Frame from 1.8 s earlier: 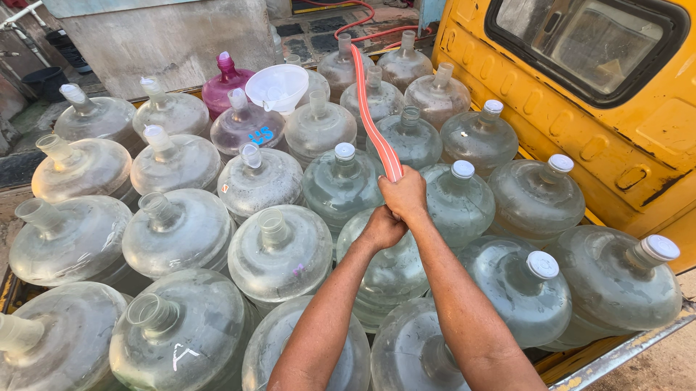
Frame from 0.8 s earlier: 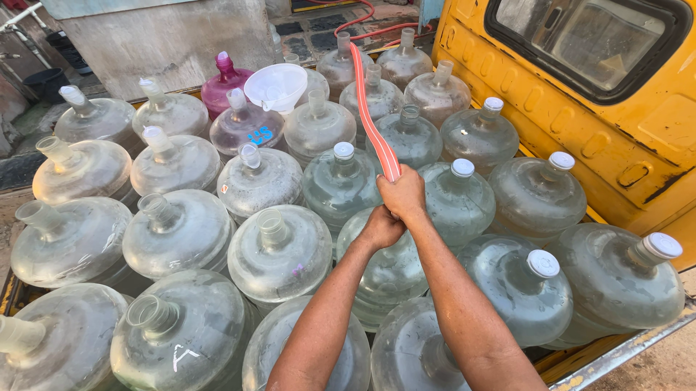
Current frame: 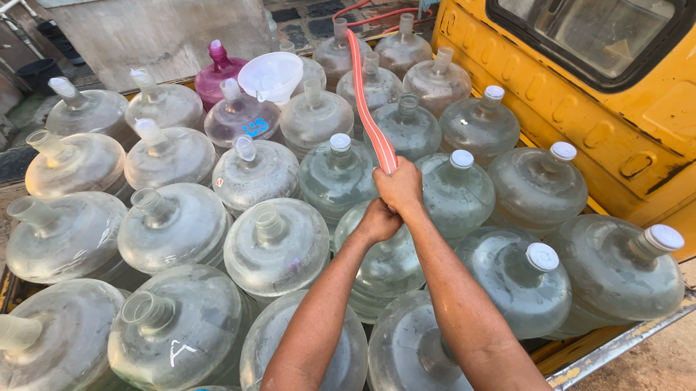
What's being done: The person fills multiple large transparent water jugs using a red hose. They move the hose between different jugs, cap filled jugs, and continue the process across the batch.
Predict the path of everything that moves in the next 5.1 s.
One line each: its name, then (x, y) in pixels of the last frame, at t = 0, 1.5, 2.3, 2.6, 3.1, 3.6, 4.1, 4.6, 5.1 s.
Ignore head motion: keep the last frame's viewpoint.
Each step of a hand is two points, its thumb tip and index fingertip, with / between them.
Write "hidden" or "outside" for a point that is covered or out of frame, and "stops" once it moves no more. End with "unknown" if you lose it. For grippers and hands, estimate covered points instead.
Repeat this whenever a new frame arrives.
red hose with white stripes: (370, 125) (369, 130) (369, 127) (368, 124) (368, 125) (387, 102) (418, 185) (402, 188) (399, 193)
left hand: (404, 214)/(403, 212) (405, 214)/(406, 206) (412, 211)/(410, 207) (412, 211)/(407, 206) (409, 212)/(405, 208) (437, 201)/(432, 196) (494, 326)/(489, 319) (330, 273)/(330, 248) (236, 160)/(245, 147)
right hand: (376, 169)/(387, 170) (373, 173)/(384, 172) (380, 169)/(391, 170) (379, 168)/(389, 168) (377, 169)/(388, 169) (395, 151)/(405, 149) (439, 263)/(453, 256) (435, 290)/(444, 285) (429, 313)/(442, 312)

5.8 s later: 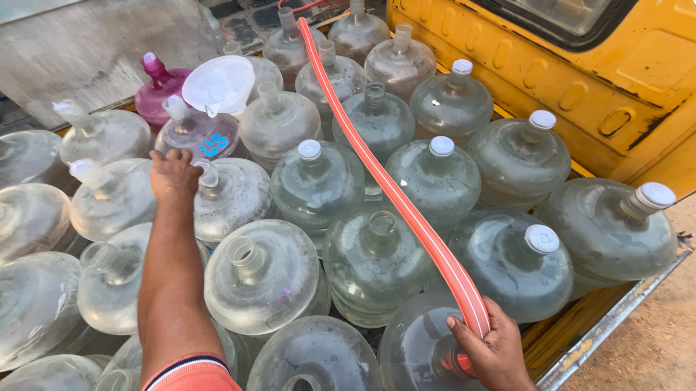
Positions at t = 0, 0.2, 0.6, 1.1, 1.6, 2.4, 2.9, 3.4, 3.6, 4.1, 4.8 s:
red hose with white stripes: (389, 187) (389, 189) (394, 195) (394, 193) (392, 191) (390, 171) (390, 197) (386, 210) (382, 207) (383, 208) (383, 203)
white jug cap: (206, 172) (200, 165) (305, 181) (376, 236) hidden hidden (389, 235) stops
left hand: (190, 177)/(197, 172) (189, 163)/(194, 158) (298, 193)/(288, 181) (385, 228)/(365, 209) (387, 215)/(373, 201) (381, 218)/(359, 200) (457, 353)/(439, 312) (454, 317)/(442, 308) (446, 314)/(439, 305) (444, 313)/(435, 301) (449, 312)/(439, 300)
right hand: (453, 323)/(458, 303) (452, 323)/(458, 305) (449, 314)/(453, 301) (439, 297)/(445, 289) (432, 314)/(433, 299) (420, 316)/(431, 311) (427, 287)/(435, 276) (411, 283)/(419, 271) (405, 281)/(414, 268) (404, 278)/(415, 265) (409, 276)/(417, 263)

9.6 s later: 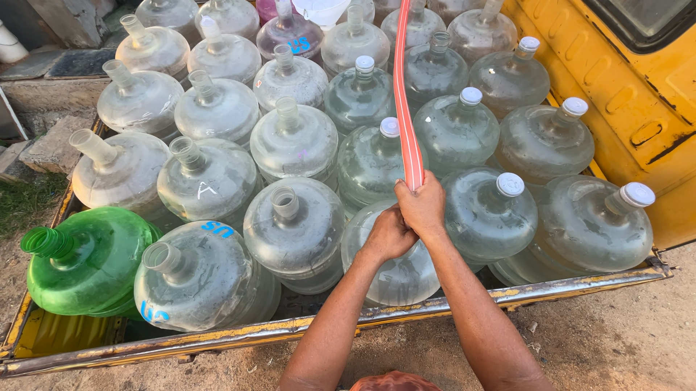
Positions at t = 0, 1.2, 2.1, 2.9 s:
left hand: (419, 227)/(413, 216) (418, 228)/(413, 216) (418, 227)/(414, 214) (427, 231)/(428, 218)

